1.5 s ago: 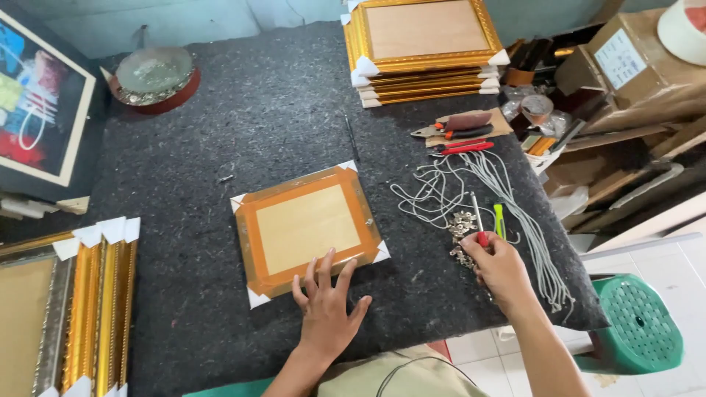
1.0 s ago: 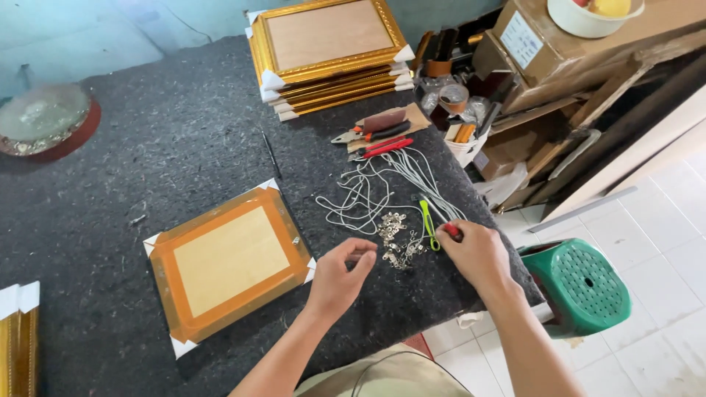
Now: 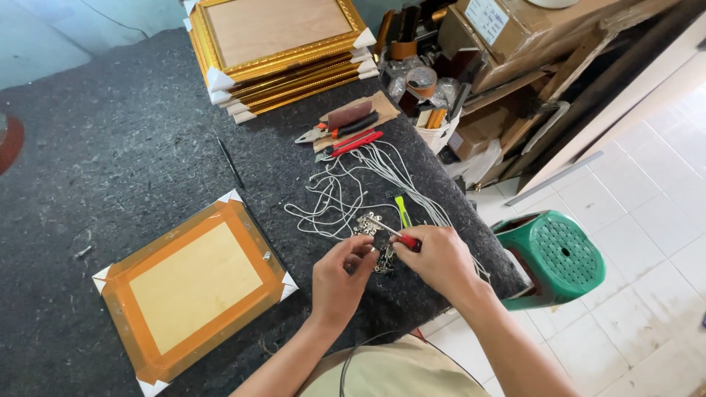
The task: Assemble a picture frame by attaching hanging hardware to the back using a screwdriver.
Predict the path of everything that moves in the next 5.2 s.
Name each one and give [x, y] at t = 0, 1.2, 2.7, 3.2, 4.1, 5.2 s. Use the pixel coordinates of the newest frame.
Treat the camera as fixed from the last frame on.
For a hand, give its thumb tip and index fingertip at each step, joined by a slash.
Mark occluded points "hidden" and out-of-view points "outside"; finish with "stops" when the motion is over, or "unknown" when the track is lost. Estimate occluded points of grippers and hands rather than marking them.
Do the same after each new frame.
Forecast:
red-handled screwdriver: [402, 238] [392, 224] [389, 240] [410, 219] [408, 213] [394, 217]
small metal hanger hardware: hidden [362, 241] [377, 247] [360, 247] [364, 240] [364, 240]
left hand: [376, 254]/[373, 241] [358, 245]/[359, 242] [375, 252]/[375, 253] [355, 252]/[358, 253] [360, 246]/[361, 248] [363, 243]/[364, 245]
right hand: [398, 245]/[403, 258] [384, 236]/[386, 228] [382, 246]/[393, 252] [402, 228]/[409, 230] [402, 230]/[406, 231] [393, 228]/[399, 228]

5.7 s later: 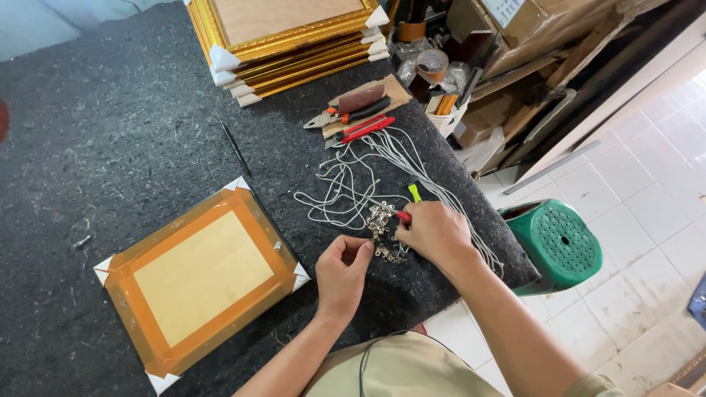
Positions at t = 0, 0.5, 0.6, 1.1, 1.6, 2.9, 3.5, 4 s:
red-handled screwdriver: [399, 215] [399, 213] [396, 217] [420, 211] [415, 220] [412, 229] [420, 227] [423, 232]
right hand: [401, 227]/[408, 230] [397, 224]/[399, 222] [397, 227]/[395, 222] [393, 235]/[394, 222] [386, 238]/[391, 230] [382, 254]/[381, 240] [385, 252]/[389, 243] [383, 248]/[389, 233]

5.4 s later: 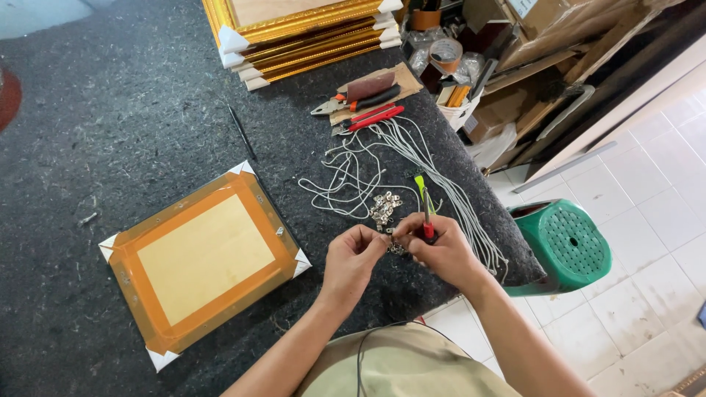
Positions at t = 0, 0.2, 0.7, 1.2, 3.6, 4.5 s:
red-handled screwdriver: [427, 224] [426, 224] [427, 223] [432, 214] [520, 375] [422, 221]
small metal hanger hardware: [392, 237] [392, 237] [391, 236] [379, 228] [385, 181] [381, 235]
left hand: [387, 240]/[385, 249] [386, 240]/[386, 248] [386, 241]/[385, 248] [376, 234]/[376, 237] [382, 182]/[384, 189] [377, 234]/[380, 242]
right hand: [401, 243]/[397, 234] [402, 242]/[397, 233] [393, 245]/[394, 234] [403, 230]/[401, 216] [541, 384]/outside [419, 233]/[412, 227]

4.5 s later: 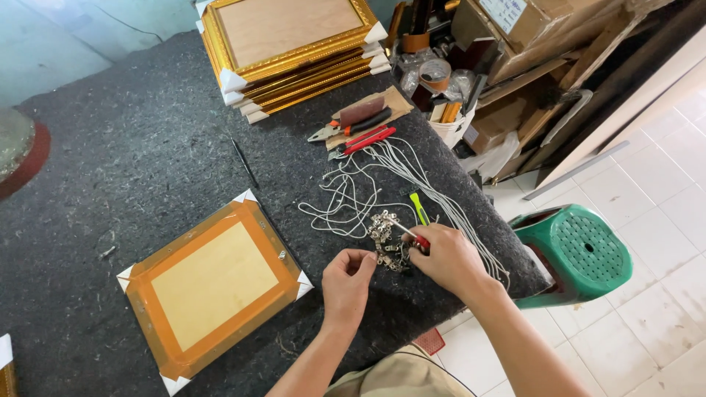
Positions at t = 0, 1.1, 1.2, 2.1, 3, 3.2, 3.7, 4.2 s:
red-handled screwdriver: [417, 238] [418, 240] [417, 239] [389, 224] [422, 214] [424, 217] [420, 223] [418, 226]
small metal hanger hardware: [376, 255] [380, 243] [379, 243] [366, 240] [376, 239] [377, 239] stops
left hand: [373, 254]/[376, 261] [380, 249]/[381, 248] [377, 248]/[378, 248] [365, 245]/[366, 245] [375, 245]/[377, 245] stops
right hand: [414, 250]/[409, 244] [414, 251]/[415, 243] [412, 251]/[414, 244] [388, 233]/[387, 227] [395, 232]/[401, 233] [392, 239]/[400, 237] [385, 240]/[393, 231] [386, 241]/[392, 232]

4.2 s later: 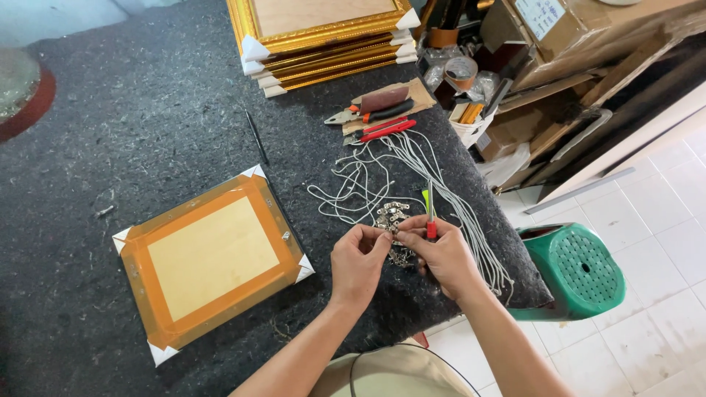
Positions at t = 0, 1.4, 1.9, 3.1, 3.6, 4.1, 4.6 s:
red-handled screwdriver: [431, 223] [440, 217] [402, 224] [428, 224] [424, 231] [425, 236] [423, 236]
right hand: [397, 234]/[403, 226] [420, 227]/[422, 224] [398, 235]/[402, 234] [396, 236]/[399, 229] [396, 240]/[396, 230] [396, 246]/[395, 236] [397, 246]/[399, 241]

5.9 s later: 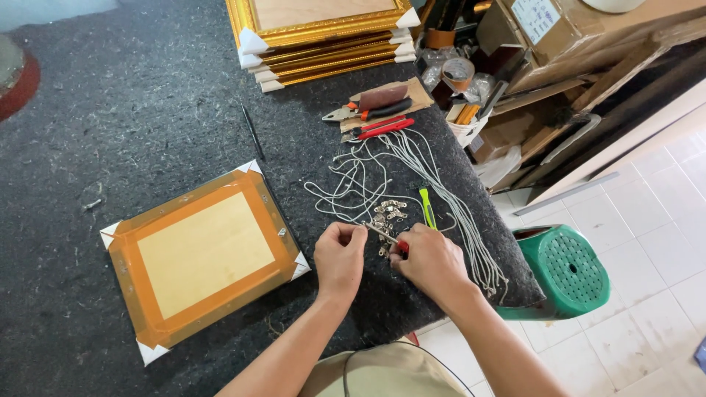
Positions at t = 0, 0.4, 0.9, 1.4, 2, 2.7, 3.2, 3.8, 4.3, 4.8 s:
red-handled screwdriver: [397, 243] [423, 218] [423, 220] [432, 224] [431, 229] [436, 219] [434, 217] [438, 222] [428, 217] [428, 226]
small metal hanger hardware: [365, 226] [380, 229] [386, 230] [391, 230] [393, 233] [399, 227] [403, 232] [401, 232] [376, 225] [366, 243]
left hand: [361, 233]/[365, 235] [376, 231]/[377, 236] [382, 233]/[383, 238] [387, 234]/[389, 239] [387, 236]/[390, 242] [394, 235]/[397, 239] [399, 237]/[398, 230] [396, 237]/[394, 235] [373, 227]/[375, 222] [362, 250]/[367, 243]
right hand: [394, 260]/[398, 257] [392, 233]/[391, 221] [393, 232]/[394, 223] [393, 239]/[398, 225] [389, 240]/[394, 230] [401, 234]/[402, 224] [401, 238]/[415, 223] [399, 236]/[427, 229] [392, 228]/[400, 222] [415, 234]/[417, 232]

